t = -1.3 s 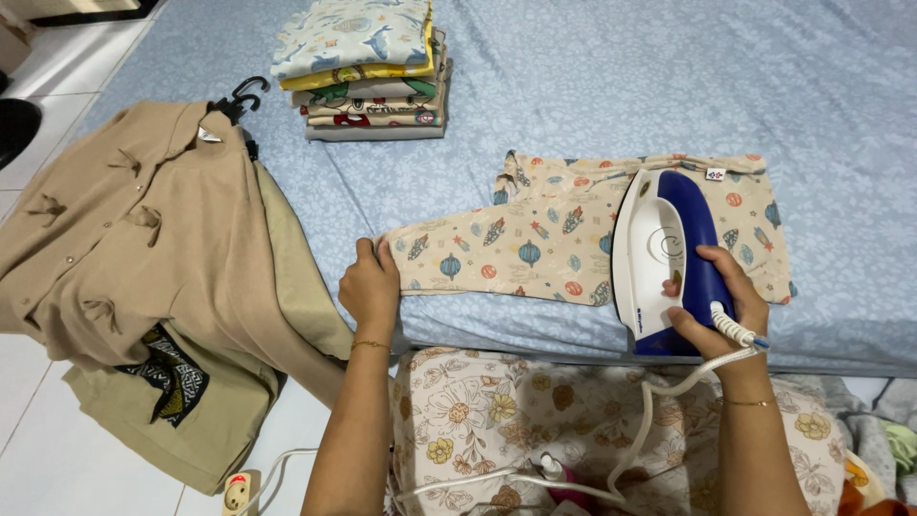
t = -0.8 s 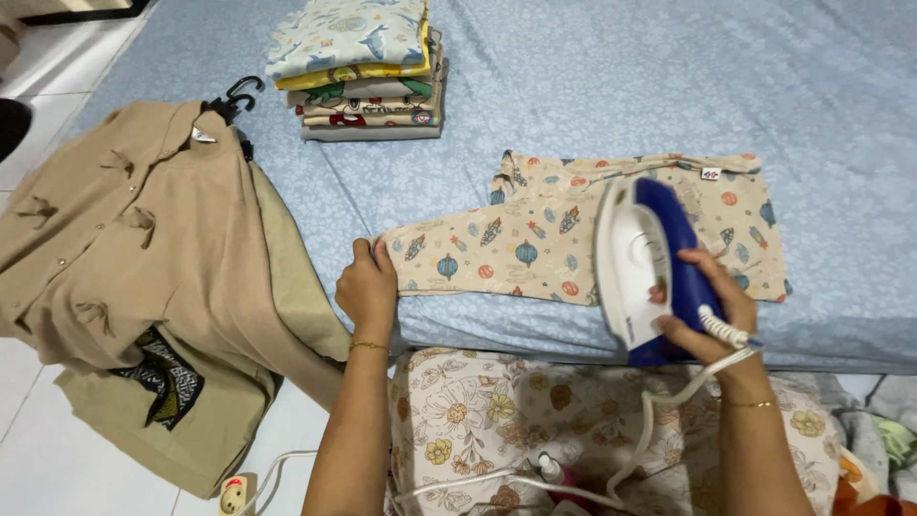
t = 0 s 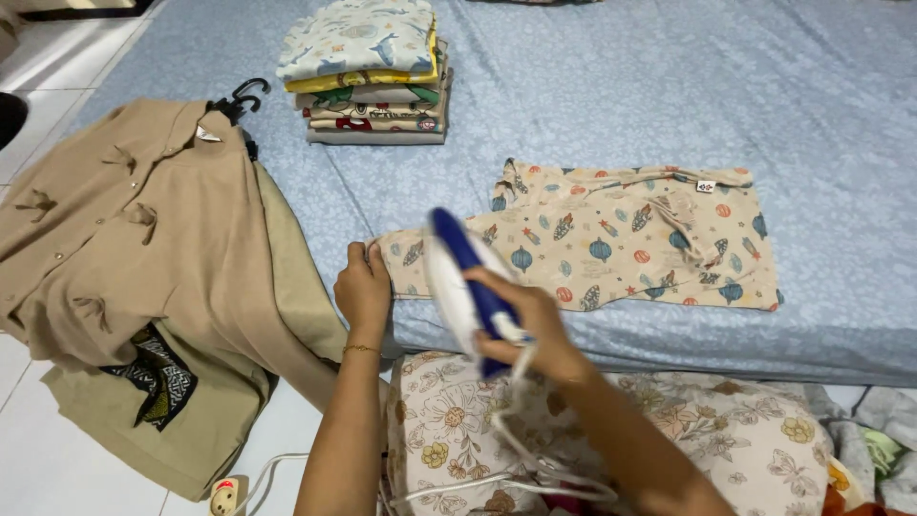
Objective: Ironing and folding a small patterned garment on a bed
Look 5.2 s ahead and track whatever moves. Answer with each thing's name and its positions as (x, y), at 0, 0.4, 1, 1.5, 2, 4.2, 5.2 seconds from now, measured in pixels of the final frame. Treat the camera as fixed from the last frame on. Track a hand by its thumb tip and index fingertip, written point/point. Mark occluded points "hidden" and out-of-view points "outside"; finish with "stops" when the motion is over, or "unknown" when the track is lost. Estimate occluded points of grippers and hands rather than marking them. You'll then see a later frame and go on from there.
blue and white iron: (473, 291) (639, 261) (646, 245) (521, 295) (424, 286) hidden hidden
beige space-print child's pants: hidden hidden hidden hidden hidden (862, 179) (637, 240)
left hand: (374, 248)/(370, 256) (374, 248)/(368, 255) (375, 247)/(370, 253) (373, 247)/(368, 254) (361, 262)/(360, 258) (478, 497)/(484, 487) (524, 212)/(491, 226)
right hand: (480, 339)/(466, 282) (654, 293)/(669, 236) (648, 267)/(670, 217) (525, 356)/(530, 291) (427, 333)/(419, 270) (814, 86)/(798, 57) (771, 226)/(812, 206)

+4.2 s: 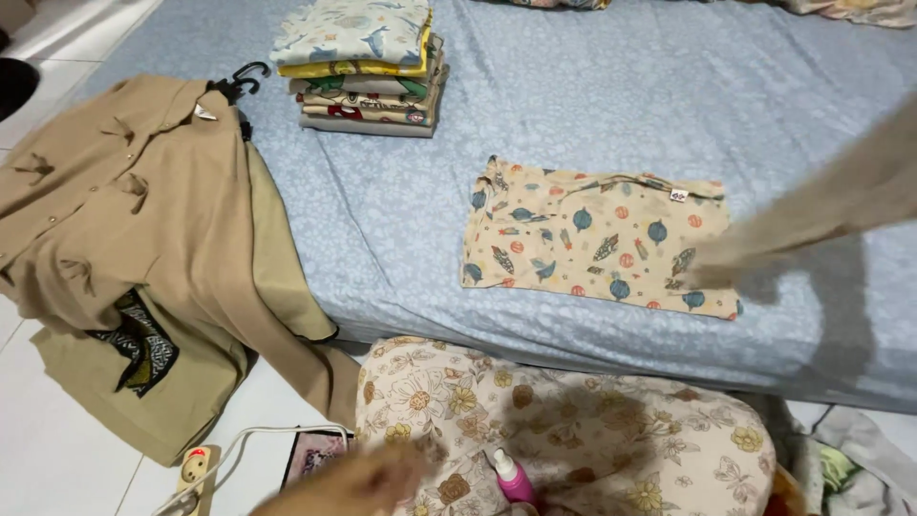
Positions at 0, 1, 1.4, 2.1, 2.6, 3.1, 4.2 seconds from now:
beige space-print child's shirt: (599, 239) (599, 239) (599, 239) (651, 230) (713, 200) (670, 226) outside
beige space-print child's pants: (824, 193) (608, 241) (636, 229) (573, 229) hidden hidden hidden
left hand: (415, 472)/(427, 466) (497, 205)/(467, 217) (493, 193)/(487, 198) (517, 216)/(504, 214) (633, 229)/(598, 194) (603, 263)/(602, 237) outside
right hand: (782, 99)/(771, 69) (739, 236)/(783, 220) (803, 233)/(812, 235) (573, 259)/(587, 228) (641, 212)/(615, 197) (651, 235)/(673, 191) (726, 261)/(741, 246)

